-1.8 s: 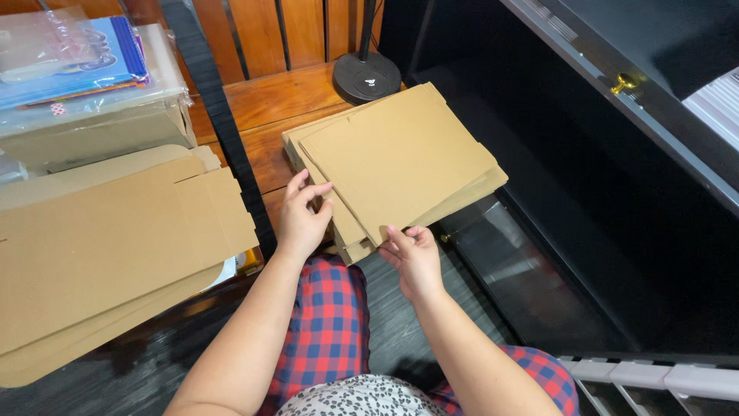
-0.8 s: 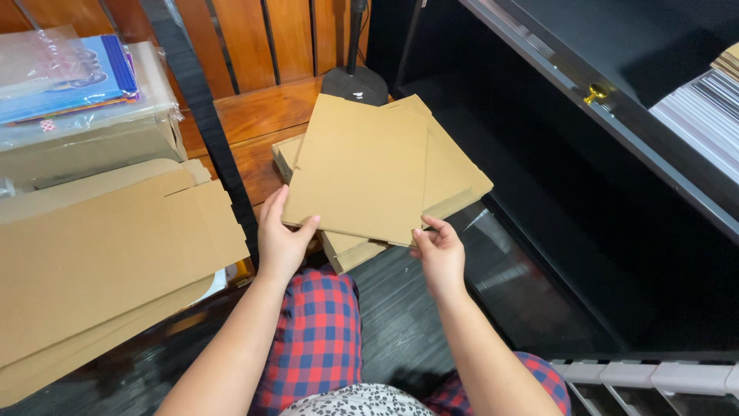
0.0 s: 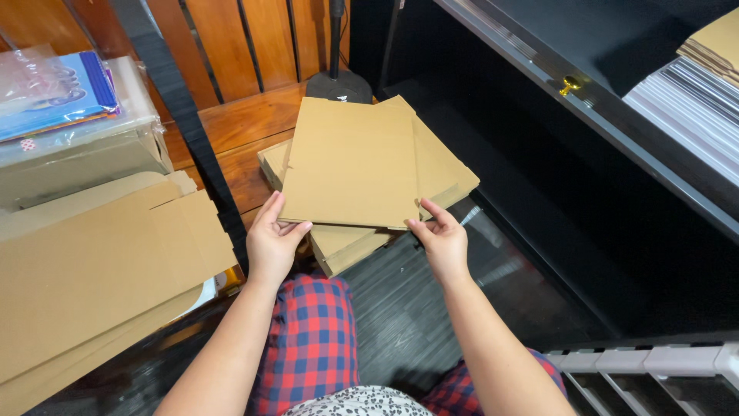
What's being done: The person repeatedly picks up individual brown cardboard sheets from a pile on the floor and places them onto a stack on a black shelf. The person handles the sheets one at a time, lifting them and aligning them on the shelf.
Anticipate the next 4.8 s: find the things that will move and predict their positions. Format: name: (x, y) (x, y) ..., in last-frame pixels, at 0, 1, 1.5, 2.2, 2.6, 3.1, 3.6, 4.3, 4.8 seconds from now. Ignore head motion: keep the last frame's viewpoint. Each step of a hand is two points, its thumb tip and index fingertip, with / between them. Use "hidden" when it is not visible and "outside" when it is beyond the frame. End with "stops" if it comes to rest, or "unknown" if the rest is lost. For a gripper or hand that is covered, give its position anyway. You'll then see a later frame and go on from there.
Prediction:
brown cardboard sheet: (352, 162) (363, 129) (455, 61) outside outside outside outside outside outside
left hand: (309, 226)/(278, 195) (310, 207)/(286, 180) (368, 159)/(362, 142) (601, 69)/(597, 55) (722, 42)/(720, 16) (723, 49)/(725, 20) (723, 54)/(728, 19) stops
right hand: (411, 221)/(426, 198) (419, 197)/(441, 163) (529, 163)/(575, 119) outside outside outside outside outside outside

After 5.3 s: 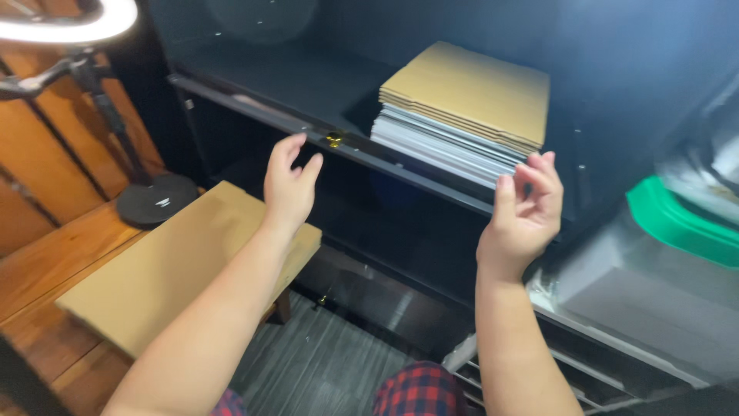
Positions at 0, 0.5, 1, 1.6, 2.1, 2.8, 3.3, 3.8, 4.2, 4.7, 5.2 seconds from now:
brown cardboard sheet: (179, 266) (179, 266) (179, 266) (179, 266) (179, 266) (179, 266) (174, 276) (174, 281) (168, 286) (159, 284) (159, 281)
left hand: (318, 155)/(302, 137) (148, 313)/(144, 307) (123, 327)/(136, 315) (119, 331)/(135, 317) (112, 339)/(130, 310) (92, 310)/(106, 276) (111, 337)/(91, 280) (123, 355)/(93, 306) (119, 361)/(87, 331) (133, 375)/(112, 345) (154, 367)/(113, 334)
right hand: (504, 174)/(519, 173) (303, 264)/(303, 259) (235, 312)/(234, 296) (242, 312)/(236, 297) (241, 318)/(237, 298) (242, 318)/(240, 297) (237, 324)/(248, 291) (251, 309)/(274, 277) (266, 292)/(275, 282) (266, 293)/(273, 272) (262, 334)/(280, 288)

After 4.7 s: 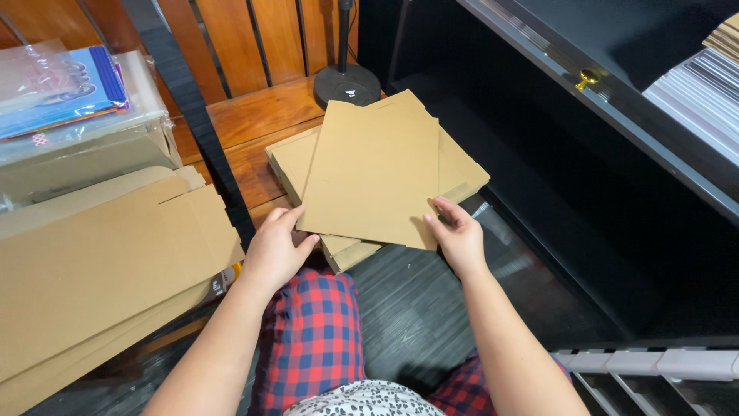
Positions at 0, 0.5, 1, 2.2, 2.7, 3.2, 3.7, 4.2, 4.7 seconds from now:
brown cardboard sheet: (373, 173) (372, 171) (371, 169) (443, 60) outside outside outside outside outside
left hand: (313, 239)/(301, 208) (328, 240)/(304, 199) (327, 237)/(304, 201) (352, 160)/(333, 121) (523, 46)/outside (736, 20)/outside outside outside outside
right hand: (426, 217)/(437, 199) (408, 251)/(437, 217) (410, 249)/(432, 221) (518, 169)/(553, 150) outside outside outside outside outside

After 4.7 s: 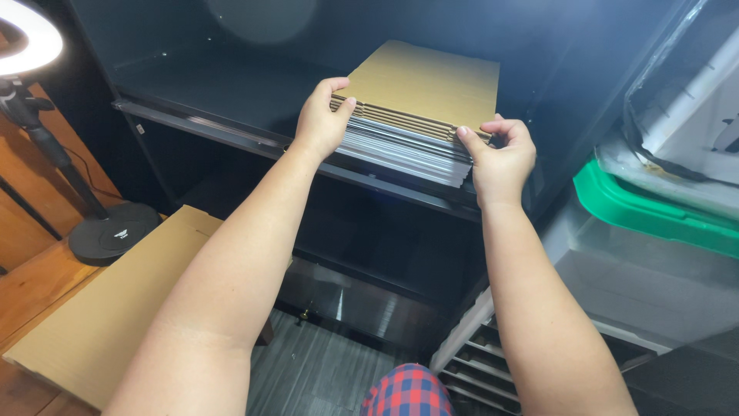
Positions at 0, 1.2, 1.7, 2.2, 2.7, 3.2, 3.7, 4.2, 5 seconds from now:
brown cardboard sheet: (115, 298) (115, 298) (115, 298) (115, 298) (115, 298) (115, 298) (115, 298) (146, 311) (121, 324)
left hand: (351, 99)/(348, 81) (351, 101)/(349, 87) (309, 177)/(296, 159) (123, 370)/(105, 360) (111, 381)/(109, 373) (106, 384)/(102, 376) (109, 378)/(109, 374) (43, 346)/(13, 334) (56, 377)/(42, 379)
right hand: (461, 129)/(482, 128) (463, 129)/(482, 129) (505, 198)/(531, 190) (349, 277)/(352, 273) (212, 347)/(214, 314) (211, 358)/(207, 323) (214, 358)/(210, 323) (206, 389)/(200, 356) (229, 336)/(230, 324)

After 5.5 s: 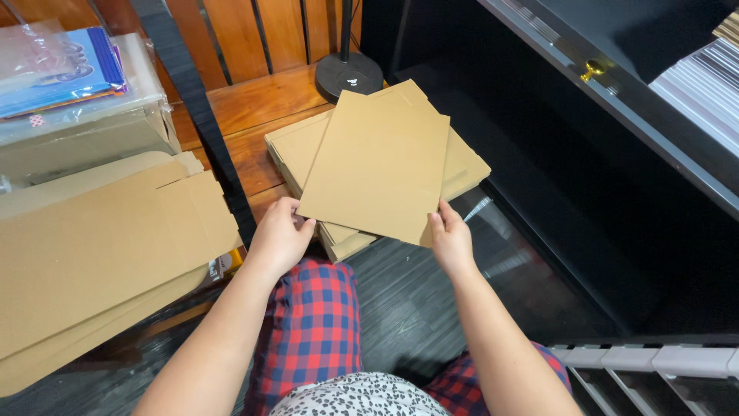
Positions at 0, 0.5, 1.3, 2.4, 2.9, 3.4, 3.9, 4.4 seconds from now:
brown cardboard sheet: (376, 166) (377, 167) (381, 140) outside outside outside outside outside
left hand: (315, 223)/(299, 209) (323, 229)/(303, 190) (325, 186)/(303, 162) (466, 40)/(455, 11) outside outside outside outside
right hand: (431, 211)/(437, 194) (412, 249)/(439, 210) (426, 197)/(445, 170) (685, 90)/outside outside outside outside outside

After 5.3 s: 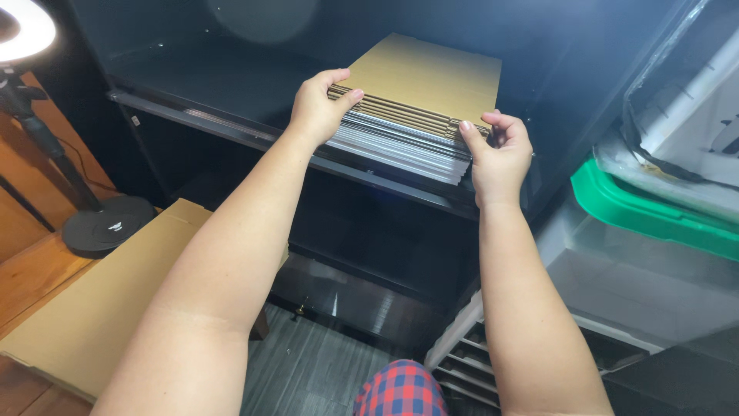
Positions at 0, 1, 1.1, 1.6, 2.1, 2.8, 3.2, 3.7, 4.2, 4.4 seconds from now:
brown cardboard sheet: (425, 77) (329, 102) stops
brown cardboard sheet: (110, 289) (110, 289) (110, 289) (110, 289) (110, 289) (114, 314) (112, 314) (118, 306) (106, 306) (104, 308)
left hand: (360, 92)/(349, 72) (144, 335)/(139, 331) (139, 339)/(134, 334) (135, 340)/(129, 332) (135, 341)/(127, 334) (55, 340)/(13, 341) (51, 349)/(17, 352) (86, 378)/(59, 371) (118, 400)/(70, 378) (127, 395)/(74, 373)
right hand: (465, 125)/(485, 117) (218, 322)/(209, 312) (193, 346)/(187, 332) (181, 374)/(177, 348) (178, 376)/(175, 349) (204, 368)/(206, 340) (207, 355)/(221, 326) (243, 318)/(251, 297) (237, 345)/(247, 300) (240, 341)/(250, 299)

